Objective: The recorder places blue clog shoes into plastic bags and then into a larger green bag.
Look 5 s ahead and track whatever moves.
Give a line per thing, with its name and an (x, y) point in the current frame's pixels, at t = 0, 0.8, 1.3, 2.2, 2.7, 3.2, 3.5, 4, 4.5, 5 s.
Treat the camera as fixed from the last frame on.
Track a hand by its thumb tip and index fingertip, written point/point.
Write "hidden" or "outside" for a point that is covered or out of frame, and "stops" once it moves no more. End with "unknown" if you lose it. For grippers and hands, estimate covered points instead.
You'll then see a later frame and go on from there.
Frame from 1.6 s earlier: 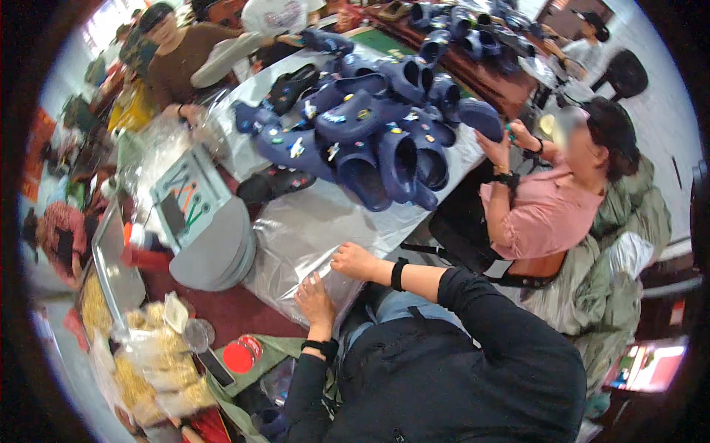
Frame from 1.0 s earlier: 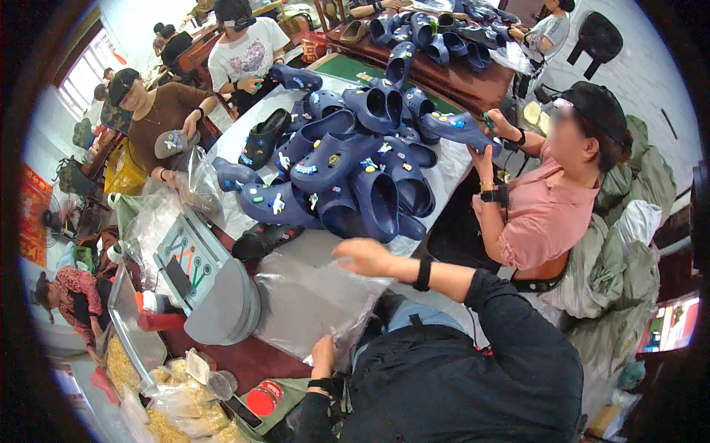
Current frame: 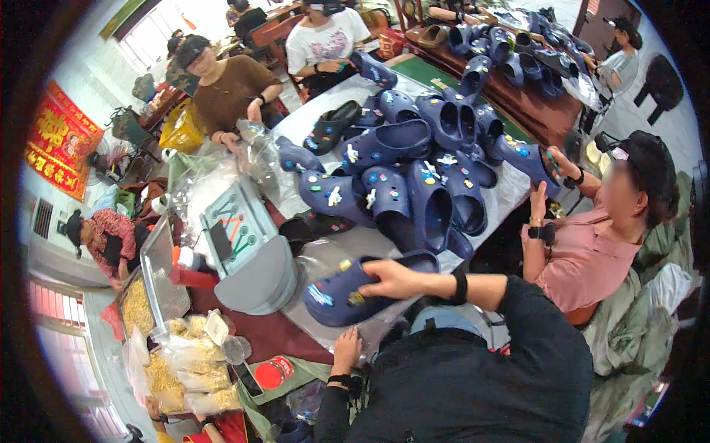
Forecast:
navy clog with blue and yellow charms: (361, 288) (410, 319) (407, 332) (376, 321) (356, 310) (351, 302) (345, 314) (353, 311) (362, 305) (388, 307)
clear plastic bag: (338, 266) (316, 331) (314, 340) (318, 336) (323, 343) (299, 332) (294, 333) (307, 318) (310, 320) (332, 317)
left hand: (362, 341)/(356, 329) (340, 318)/(337, 316) (336, 316)/(337, 312) (348, 328)/(350, 317) (339, 333)/(341, 322) (349, 332)/(347, 319) (352, 333)/(328, 322) (337, 332)/(328, 326) (348, 335)/(343, 329) (375, 336)/(371, 330)
right hand: (363, 294)/(360, 282) (411, 321)/(410, 315) (408, 331)/(406, 326) (368, 350)/(373, 348) (348, 336)/(347, 332) (354, 336)/(352, 332) (380, 338)/(365, 331) (371, 312)/(371, 302) (375, 306)/(376, 301) (410, 311)/(412, 305)

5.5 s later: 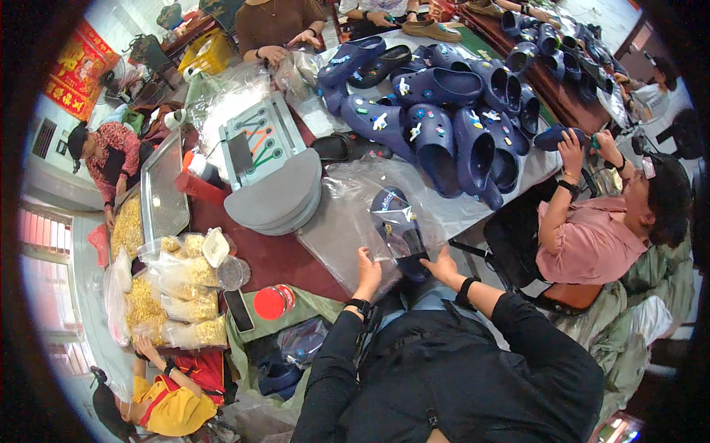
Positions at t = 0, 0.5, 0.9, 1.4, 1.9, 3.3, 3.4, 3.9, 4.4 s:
navy clog with blue and yellow charms: (399, 230) (400, 230) (394, 224) (386, 212) (386, 204) (379, 228) (375, 226) (377, 230) (369, 242)
clear plastic bag: (386, 213) (386, 211) (381, 212) (373, 205) (377, 201) (362, 212) (359, 210) (368, 217) (363, 224)
left hand: (375, 258)/(367, 246) (376, 260)/(370, 246) (377, 261)/(377, 241) (389, 264)/(399, 246) (397, 272)/(405, 252) (357, 249)/(372, 245) (353, 248)/(370, 244) (346, 238)/(367, 235) (347, 255)/(328, 259)
right hand: (424, 259)/(442, 245) (425, 266)/(431, 253) (418, 263)/(433, 252) (401, 252)/(419, 246) (401, 243)/(418, 239) (426, 252)/(429, 230) (422, 252)/(423, 227) (406, 271)/(415, 246) (381, 262)/(382, 242)

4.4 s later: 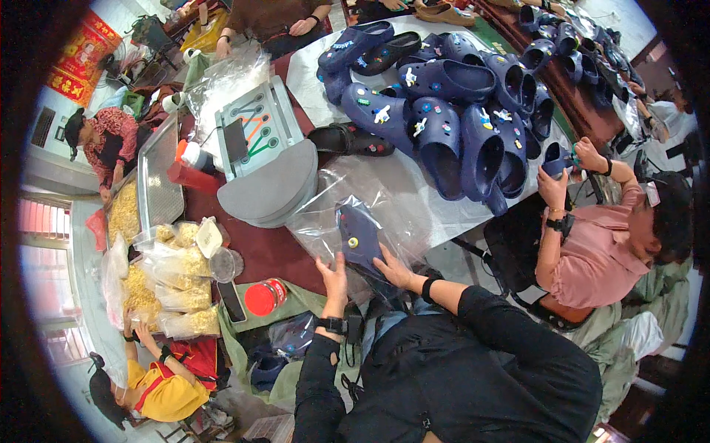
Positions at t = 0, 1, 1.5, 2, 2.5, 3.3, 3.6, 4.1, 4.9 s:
navy clog with blue and yellow charms: (362, 241) (326, 245) (322, 242) (318, 247) stops
navy clog with white and round charms: (438, 145) (438, 145) (438, 145) (438, 145) (437, 140) (463, 310) (436, 310) (403, 288) (360, 259)
clear plastic bag: (357, 221) (342, 230) (350, 227) (357, 220) (362, 221) (351, 231) (350, 231) (344, 228) (336, 238)
left hand: (339, 254)/(321, 256) (381, 253)/(378, 252) (388, 290)/(371, 263) (376, 284)/(372, 259) (367, 277)/(370, 256) (375, 269)/(367, 249) (371, 267)/(362, 248) (370, 265)/(362, 244) (385, 276)/(387, 257)
right hand: (374, 263)/(376, 241) (359, 287)/(351, 266) (349, 270)/(342, 248) (429, 221)/(437, 200) (444, 204)/(442, 197) (505, 309)/(505, 293) (470, 328)/(478, 312) (436, 327)/(446, 312) (417, 296)/(410, 277)

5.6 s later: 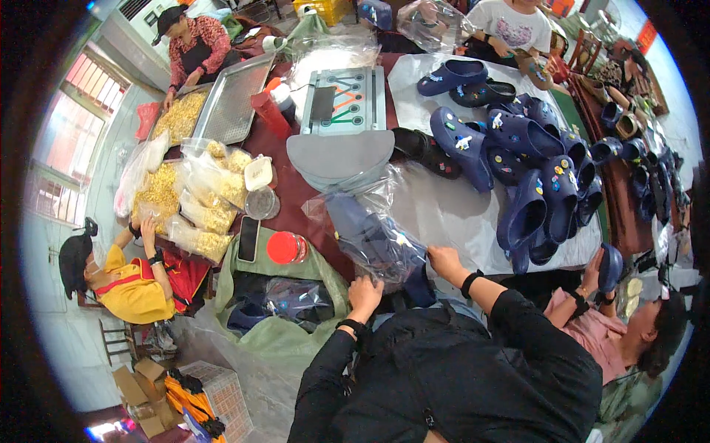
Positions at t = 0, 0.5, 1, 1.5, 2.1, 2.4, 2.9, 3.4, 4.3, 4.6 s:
navy clog with blue and yellow charms: (353, 225) (370, 225) (389, 232) (401, 226) (365, 280) (364, 312) (352, 305) (237, 345) (251, 318) (251, 318)
navy clog with white and round charms: (390, 249) (408, 257) (416, 257) (422, 246) (393, 265) (368, 278) (336, 276) (245, 335) (264, 304) (268, 306)
clear plastic bag: (368, 227) (389, 232) (408, 240) (416, 234) (387, 263) (376, 276) (334, 295) (237, 343) (267, 303) (271, 306)
jar with red lid: (286, 248) (286, 248) (286, 248) (286, 248) (286, 248) (286, 248) (286, 248) (286, 248) (290, 250) (306, 202)
large green woven sack: (280, 299) (280, 299) (280, 299) (280, 299) (280, 299) (280, 299) (272, 321) (258, 325) (256, 300) (255, 300)
left hand: (380, 282)/(367, 278) (382, 294)/(379, 291) (376, 296)/(372, 296) (372, 257)/(366, 263) (309, 279)/(308, 294) (342, 337)/(347, 338) (324, 335)/(305, 318) (307, 364)/(307, 360) (311, 359)/(308, 358) (315, 360)/(311, 360)
right hand: (431, 256)/(433, 256) (444, 274)/(449, 274) (450, 295)/(451, 293) (459, 245)/(458, 257) (459, 206)/(471, 227) (417, 225)/(427, 241) (314, 217)/(308, 238) (248, 286)/(240, 300) (302, 267)/(279, 249) (305, 222)/(287, 209)

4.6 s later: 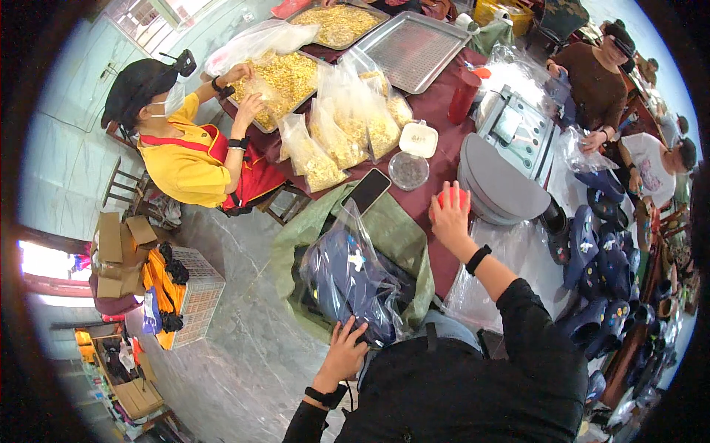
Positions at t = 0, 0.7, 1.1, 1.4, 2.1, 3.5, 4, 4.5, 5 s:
navy clog with blue and yellow charms: (336, 282) (328, 285) (331, 283) (335, 286) (333, 284) (348, 287) (335, 309) stops
navy clog with white and round charms: (366, 282) (358, 287) (358, 287) (363, 285) (359, 283) (378, 285) (365, 304) stops
clear plastic bag: (352, 275) (344, 281) (344, 278) (349, 277) (347, 277) (362, 285) (351, 305) stops
smartphone: (366, 192) (365, 190) (394, 172) (411, 170) stops
large green woven sack: (351, 266) (347, 267) (349, 262) (351, 262) (352, 265) (343, 293) (348, 299) (336, 310) (345, 314)
left hand: (367, 350)/(362, 348) (362, 354)/(358, 351) (358, 355)/(356, 351) (362, 355)/(359, 350) (362, 358)/(356, 358) (370, 335)/(375, 310) (295, 328)/(279, 311) (267, 329)/(264, 322) (267, 342)/(267, 342)
right hand: (437, 218)/(432, 195) (353, 210)/(343, 204) (390, 181)/(379, 161) (409, 183)/(394, 161) (379, 225)/(388, 225) (375, 258)/(372, 246) (378, 276)/(373, 264) (375, 292)/(369, 290) (402, 274)/(409, 270)

